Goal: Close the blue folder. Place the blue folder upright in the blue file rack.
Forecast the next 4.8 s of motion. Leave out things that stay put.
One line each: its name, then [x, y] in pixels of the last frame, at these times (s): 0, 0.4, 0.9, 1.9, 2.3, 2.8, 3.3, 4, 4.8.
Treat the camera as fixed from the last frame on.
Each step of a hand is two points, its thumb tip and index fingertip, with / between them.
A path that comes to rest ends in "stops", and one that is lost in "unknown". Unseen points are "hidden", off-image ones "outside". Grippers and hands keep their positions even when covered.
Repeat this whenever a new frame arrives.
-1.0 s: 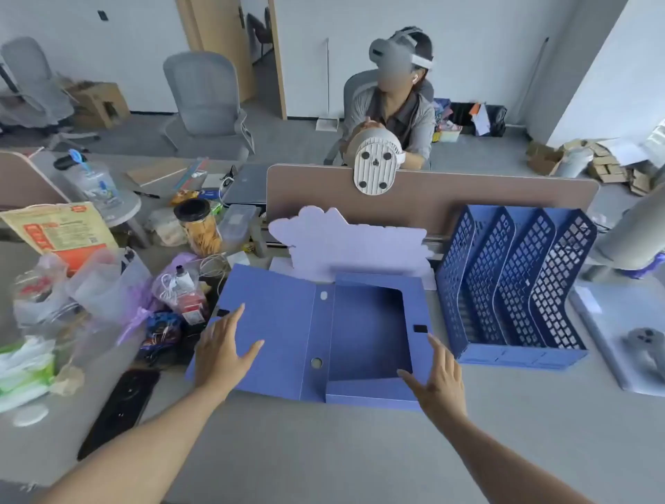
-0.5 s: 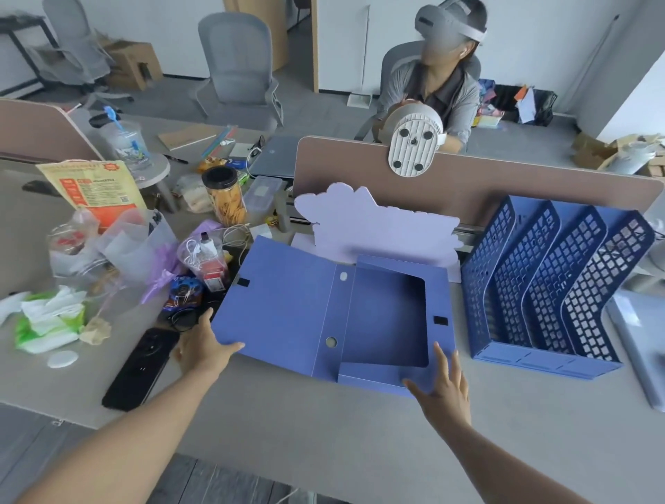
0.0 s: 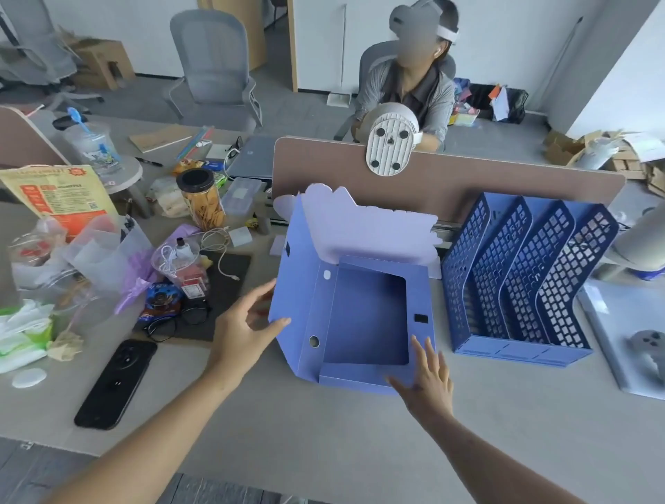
blue box folder: [348, 312] [369, 317] [376, 309] [390, 334] [391, 334] [382, 330] [411, 269] [587, 287] [561, 229]
left hand: [288, 322]/[280, 283] [344, 303]/[340, 278] [373, 325]/[333, 297] [395, 361]/[362, 307] [396, 364]/[364, 303] [384, 359]/[357, 296] [390, 319]/[371, 244] [558, 293]/[534, 232] [588, 226]/[572, 163]
right hand: [387, 373]/[415, 336] [389, 301]/[398, 278] [398, 341]/[419, 290] [417, 392]/[441, 356] [420, 359]/[444, 331] [409, 368]/[433, 328] [445, 298]/[513, 261] [621, 311]/outside [560, 256]/[641, 199]

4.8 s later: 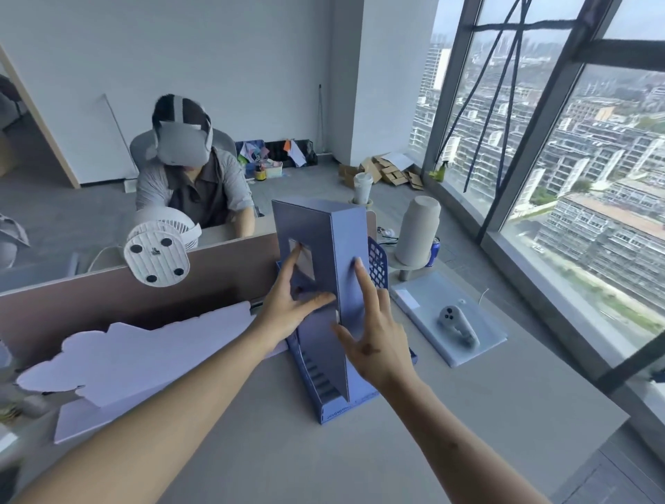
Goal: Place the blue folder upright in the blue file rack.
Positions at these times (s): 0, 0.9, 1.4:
blue box folder: [327, 296] [320, 313] [318, 317]
left hand: [339, 291]/[307, 239] [326, 358]/[305, 297] [297, 362]/[296, 330]
right hand: [336, 321]/[358, 261] [326, 386]/[344, 338] [348, 367]/[359, 327]

